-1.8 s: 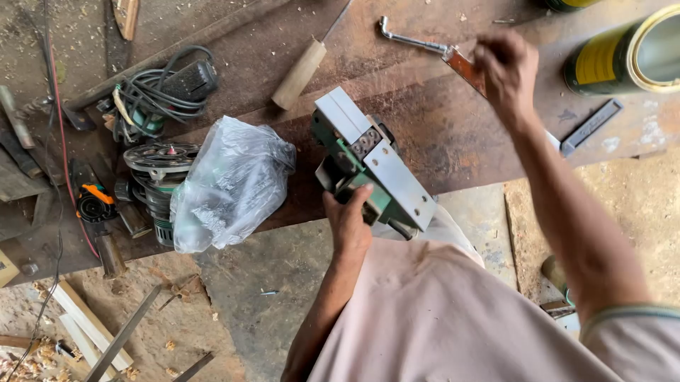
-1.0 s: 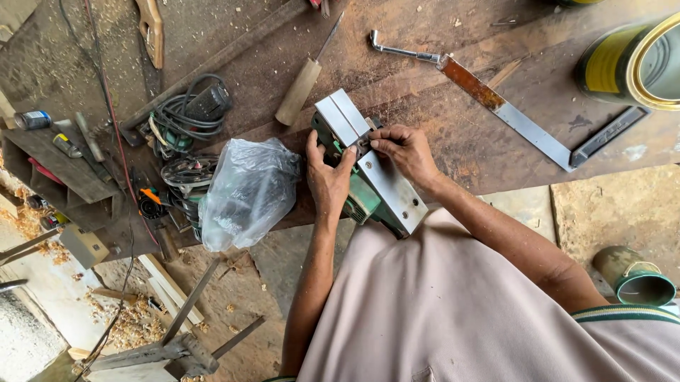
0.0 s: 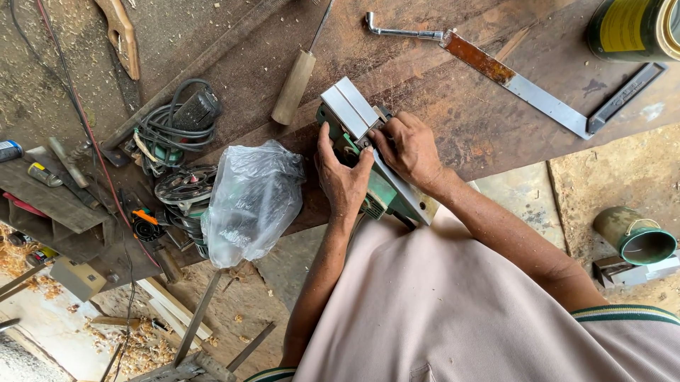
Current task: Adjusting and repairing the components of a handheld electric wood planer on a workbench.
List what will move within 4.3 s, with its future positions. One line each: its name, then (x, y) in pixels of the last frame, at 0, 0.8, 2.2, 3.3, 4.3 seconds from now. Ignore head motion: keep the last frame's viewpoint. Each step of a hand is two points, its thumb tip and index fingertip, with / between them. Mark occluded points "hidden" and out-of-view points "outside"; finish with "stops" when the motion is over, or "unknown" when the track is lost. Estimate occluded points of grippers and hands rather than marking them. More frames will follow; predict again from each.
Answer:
green electric planer: (374, 164) (375, 165) (374, 168) (375, 141) (389, 161)
left hand: (368, 151)/(325, 123) (367, 148)/(326, 126) (363, 145)/(324, 128) (366, 123)/(324, 105) (379, 137)/(339, 116)
right hand: (372, 135)/(387, 136) (370, 139)/(382, 139) (375, 142)/(383, 117) (378, 116)/(382, 93) (393, 131)/(395, 110)

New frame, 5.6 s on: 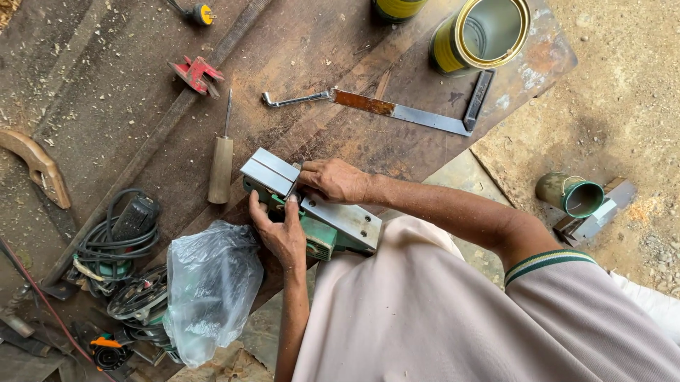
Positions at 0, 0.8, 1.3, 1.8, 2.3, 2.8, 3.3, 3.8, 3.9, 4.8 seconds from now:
left hand: (291, 197)/(254, 191) (298, 204)/(262, 198) (299, 207)/(263, 201) (299, 209)/(263, 202) (299, 211)/(263, 204) (299, 210)/(263, 203) (303, 216)/(264, 203) stops
right hand: (312, 196)/(301, 182) (306, 186)/(317, 186) (310, 203)/(296, 186) stops

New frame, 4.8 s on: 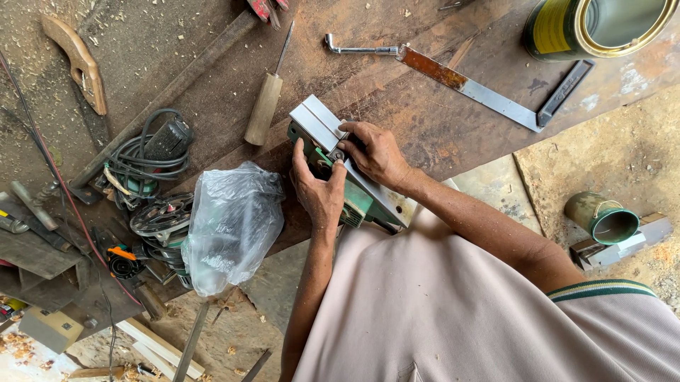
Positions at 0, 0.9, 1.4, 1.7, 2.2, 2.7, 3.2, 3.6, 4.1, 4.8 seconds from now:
green electric planer: (350, 171) (351, 169) (351, 169) (352, 169) (352, 168) (354, 169) (353, 164) (348, 165) (366, 172) (374, 171)
left hand: (340, 162)/(300, 139) (339, 162)/(299, 138) (340, 162)/(300, 138) (340, 162)/(300, 138) (340, 160)/(301, 136) (342, 161)/(302, 136) (339, 160)/(302, 137) (338, 167)/(301, 138) (336, 168)/(347, 139) (346, 175)/(347, 153)
right hand: (341, 144)/(342, 127) (348, 142)/(341, 124) (348, 144)/(343, 127) (351, 143)/(343, 125) (349, 144)/(344, 124) (347, 145)/(342, 125) (352, 180)/(349, 141) (357, 173)/(354, 148) (369, 178)/(381, 128) (403, 122)/(411, 97)

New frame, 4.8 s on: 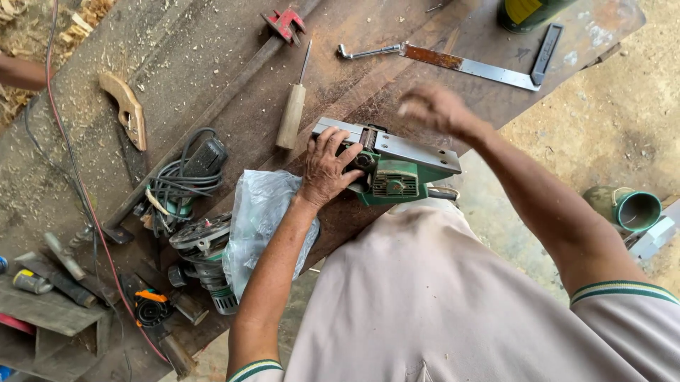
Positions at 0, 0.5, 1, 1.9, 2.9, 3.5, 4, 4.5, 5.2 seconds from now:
green electric planer: (385, 162) (385, 162) (385, 157) (381, 150) (379, 150) stops
rusty try square with black handle: (482, 70) (481, 88) (454, 146) (447, 141) (452, 126) (451, 125) (442, 132) (435, 138) (439, 137)
left hand: (359, 176)/(358, 146) (360, 174)/(363, 146) (364, 165)/(364, 137) (362, 157)/(362, 127) (359, 158)/(359, 127) (360, 157)/(357, 123) (361, 153)/(358, 127) (366, 151)/(350, 115) (365, 153)/(349, 118)
right hand: (400, 117)/(401, 103) (428, 78)/(430, 73) (399, 130)/(383, 111) (396, 129)/(376, 117) (392, 116)/(380, 103) (391, 115)/(379, 102) (391, 122)/(376, 109) (384, 129)/(377, 111) (395, 128)/(382, 116)

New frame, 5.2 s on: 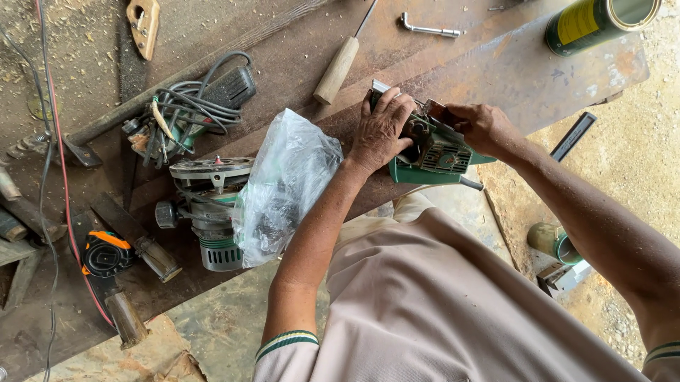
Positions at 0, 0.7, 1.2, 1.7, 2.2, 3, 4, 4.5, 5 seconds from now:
green electric planer: (427, 140) (430, 139) (432, 142) (426, 143) (427, 144) (429, 149) (430, 149) (437, 160) (450, 138)
rusty try square with black handle: (508, 142) (506, 139) (503, 140) (500, 138) (502, 138) (497, 143) (497, 142) (501, 134) (516, 100)
left hand: (410, 144)/(414, 103) (408, 144)/(416, 110) (409, 144)/(419, 113) (400, 147)/(411, 116) (402, 146)/(415, 117) (408, 152)/(420, 124) (410, 152)/(420, 123) (420, 168)/(421, 132) (441, 146)/(427, 118)
right hand: (452, 125)/(440, 111) (449, 119)/(439, 103) (450, 119)/(437, 101) (444, 114)/(433, 98) (440, 111)/(434, 99) (444, 122)/(435, 109) (448, 121)/(436, 106) (458, 104)/(439, 91) (449, 107)/(446, 113)

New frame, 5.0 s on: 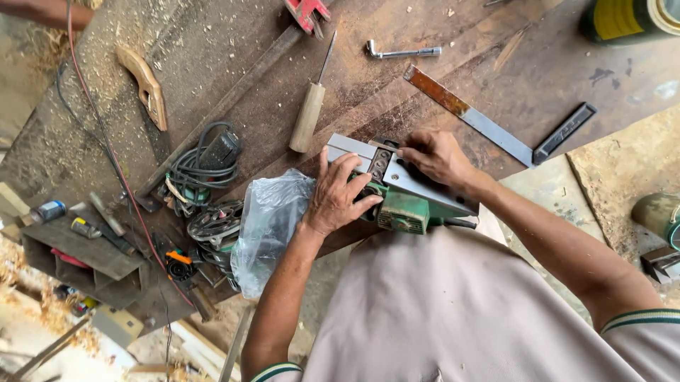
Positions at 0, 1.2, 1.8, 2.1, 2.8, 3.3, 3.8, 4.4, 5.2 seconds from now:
green electric planer: (395, 187) (406, 190) (399, 187) (402, 187) (412, 179) (414, 178) (414, 180) (418, 184) (418, 188)
left hand: (379, 201)/(367, 175) (385, 175)/(377, 174) (371, 187)/(361, 165) (364, 189)/(357, 166) (385, 198)/(389, 154) (382, 197)/(386, 157) (383, 197)/(387, 158) (376, 220)/(395, 170) (384, 213)/(379, 164)
right hand: (401, 151)/(405, 151) (397, 162)/(393, 159) (389, 172)/(389, 164) (389, 172)/(391, 169) (396, 199)/(393, 182) (398, 200)/(394, 183) (404, 184)/(401, 174) (413, 164)/(413, 163) (396, 179)/(394, 168)

